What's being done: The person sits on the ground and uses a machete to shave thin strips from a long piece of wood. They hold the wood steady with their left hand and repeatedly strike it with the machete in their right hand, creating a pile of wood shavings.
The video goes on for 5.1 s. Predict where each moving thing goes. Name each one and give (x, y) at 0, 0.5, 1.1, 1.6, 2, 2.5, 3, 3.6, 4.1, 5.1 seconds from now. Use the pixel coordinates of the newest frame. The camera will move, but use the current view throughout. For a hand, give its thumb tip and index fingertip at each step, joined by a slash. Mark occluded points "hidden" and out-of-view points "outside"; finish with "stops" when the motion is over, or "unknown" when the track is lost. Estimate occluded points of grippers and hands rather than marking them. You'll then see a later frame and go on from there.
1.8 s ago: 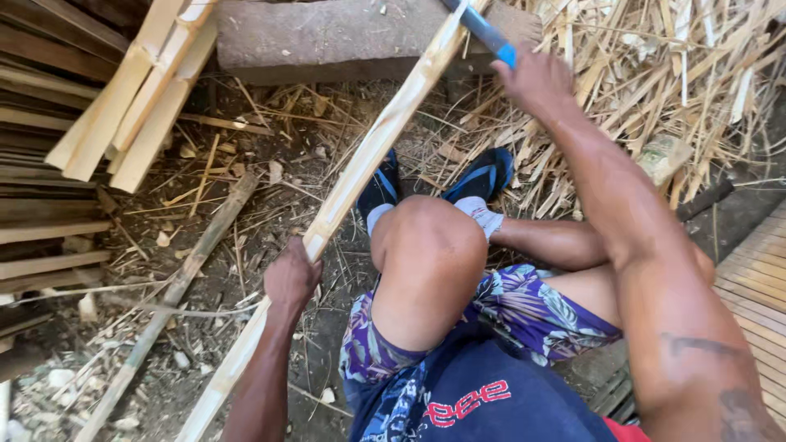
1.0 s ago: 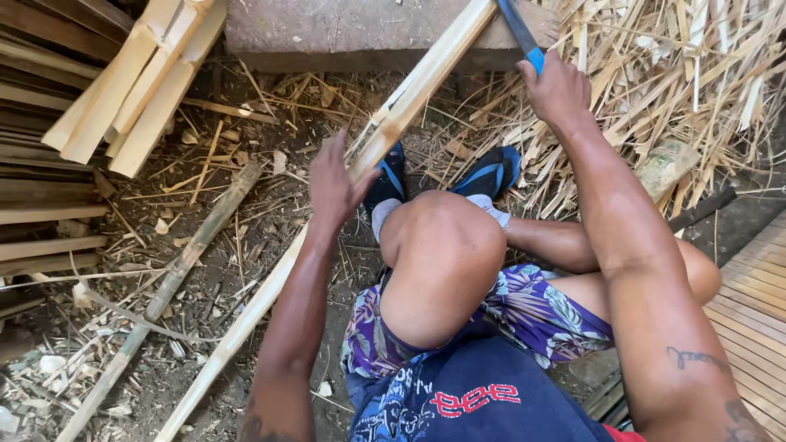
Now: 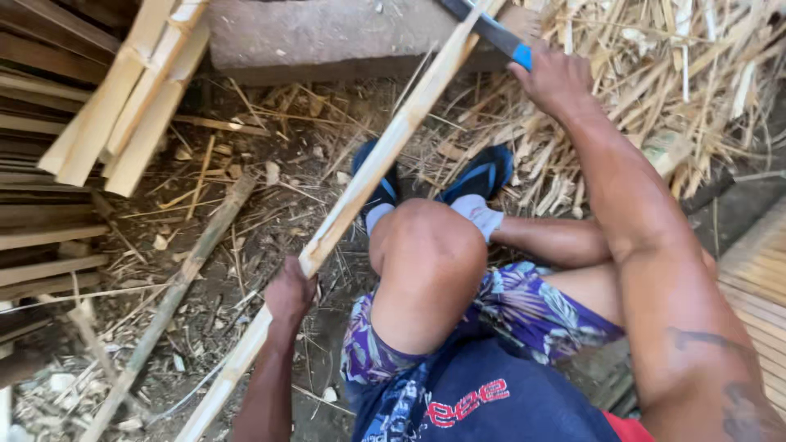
machete with blue handle: (481, 25) (477, 20) (365, 123) (468, 7) (549, 56) (538, 74) (562, 90) (621, 64) (563, 75) (568, 63)
long bamboo slat: (332, 231) (350, 201) (333, 233) (311, 236) (312, 226) (348, 198) (348, 198) (366, 163) (328, 185) (324, 191)
thin bamboo strip: hidden hidden hidden hidden (344, 93) (342, 120) (339, 145) (423, 93) (384, 126) (383, 106)
left hand: (317, 268)/(294, 256) (370, 203)/(353, 190) (340, 246)/(317, 232) (312, 276)/(290, 261) (287, 225)/(287, 227) outside (499, 41)/(490, 40) (440, 55)/(428, 30) (365, 158)/(354, 132) (386, 109)/(374, 108)
right hand: (500, 67)/(524, 63) (485, 75)/(507, 83) (475, 76)/(498, 78) (485, 63)/(509, 64) (534, 101)/(528, 114) (520, 138)/(505, 154) (525, 161)/(513, 174) (583, 134)/(565, 124) (537, 140)/(536, 138) (550, 145)/(534, 147)

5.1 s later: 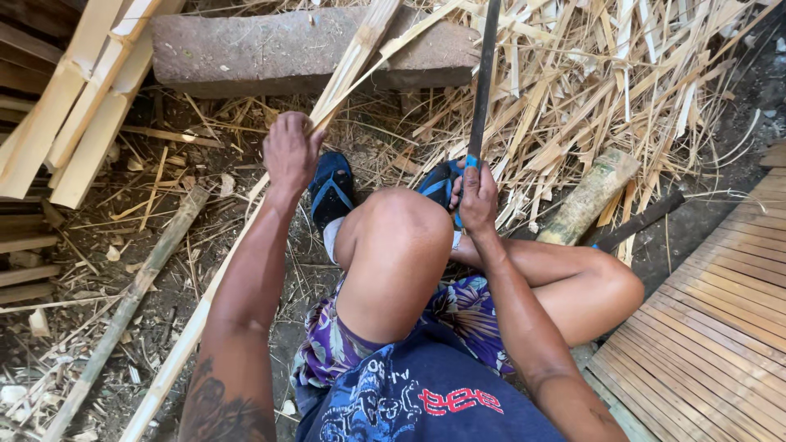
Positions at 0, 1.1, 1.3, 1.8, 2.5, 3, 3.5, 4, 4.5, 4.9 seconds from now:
machete with blue handle: (484, 88) (486, 88) (453, 85) (451, 124) (548, 114) (395, 67) (301, 144) (298, 148) (328, 142) (373, 55)
long bamboo slat: (260, 211) (267, 204) (267, 204) (267, 204) (248, 253) (260, 244) (263, 248) (265, 243) (265, 238) (265, 235)
thin bamboo strip: (317, 126) (384, 106) (316, 154) (373, 106) (472, 22) stops
left hand: (315, 130)/(304, 130) (399, 95)/(399, 98) (385, 113)/(385, 114) (476, 40)/(529, 5) (250, 254)/(241, 264) (291, 204)/(283, 185) (296, 188)/(288, 189) (296, 196)/(288, 194) (271, 226)/(263, 221) (277, 219)/(271, 221)
right hand: (471, 168)/(460, 169) (468, 156)/(466, 155) (456, 151)/(456, 166) (446, 164)/(446, 179) (507, 129)/(504, 139) (412, 126)/(431, 127) (363, 151)/(385, 138) (362, 152)/(385, 138) (416, 112)/(434, 112) (406, 109)/(431, 101)

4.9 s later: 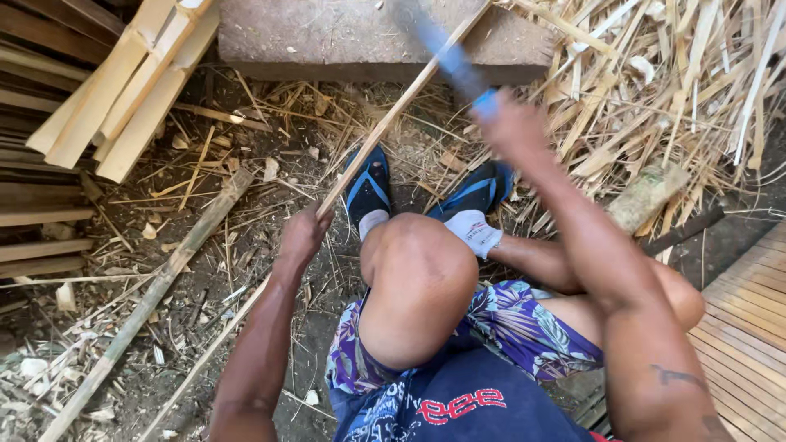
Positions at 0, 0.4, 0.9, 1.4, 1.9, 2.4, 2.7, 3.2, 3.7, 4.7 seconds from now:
machete with blue handle: (450, 59) (495, 25) (569, 16) outside (355, 148) (352, 111) (323, 152) (361, 121) (391, 111) (560, 8)
long bamboo slat: (309, 231) (298, 239) (304, 225) (296, 238) (288, 234) (276, 229) (273, 236) (278, 232) (289, 226) (268, 243)
left hand: (328, 217)/(319, 217) (315, 227)/(307, 227) (304, 246)/(294, 243) (307, 243)/(290, 235) (306, 223)/(297, 204) (304, 210)/(299, 215) (308, 209)/(301, 208) (303, 213)/(298, 205) (294, 229)/(293, 231) (294, 236)/(279, 219)
right hand: (477, 117)/(502, 111) (501, 77)/(525, 80) (569, 60)/(576, 72) (603, 21)/(597, 48) (427, 181)/(446, 163) (410, 164)/(431, 143) (388, 191)/(409, 173) (425, 162)/(446, 148) (453, 138)/(480, 127) (558, 76)/(579, 77)

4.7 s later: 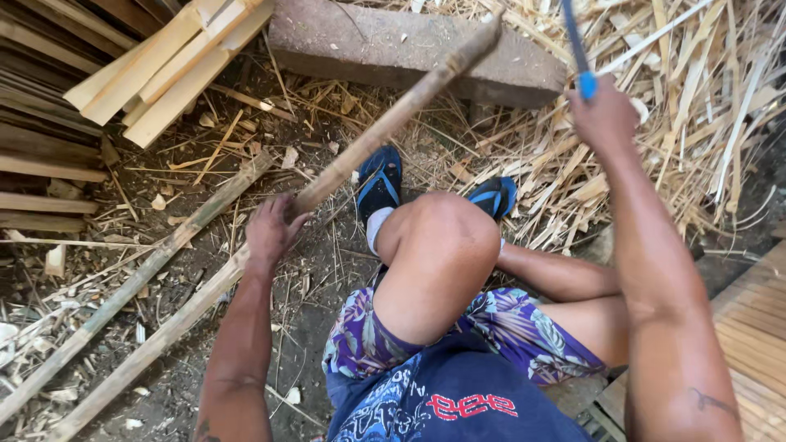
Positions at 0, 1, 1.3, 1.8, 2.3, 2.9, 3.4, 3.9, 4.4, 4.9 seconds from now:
machete with blue handle: (575, 37) (516, 1) (392, 109) (514, 97) (531, 105) (555, 103) (406, 104) (544, 40) (549, 31) (561, 24)
long bamboo slat: (276, 223) (208, 244) (95, 161) (260, 91) (414, 119) (451, 99) (438, 96) (418, 117) (397, 135) (408, 123)
left hand: (306, 217)/(294, 199) (344, 163)/(323, 134) (210, 114)/(108, 80) (289, 170)/(258, 148) (373, 190)/(360, 173) (393, 175)/(390, 167) (367, 193)/(363, 190) (346, 212)/(340, 215) (302, 243)/(295, 237) (345, 200)/(342, 184)
right hand: (568, 94)/(586, 97) (527, 96)/(537, 78) (439, 173)/(451, 159) (489, 154)/(498, 162) (498, 163)/(502, 173) (536, 151)/(535, 154) (444, 168)/(466, 160) (534, 86)/(540, 94) (539, 75)/(543, 91) (552, 69)/(553, 87)

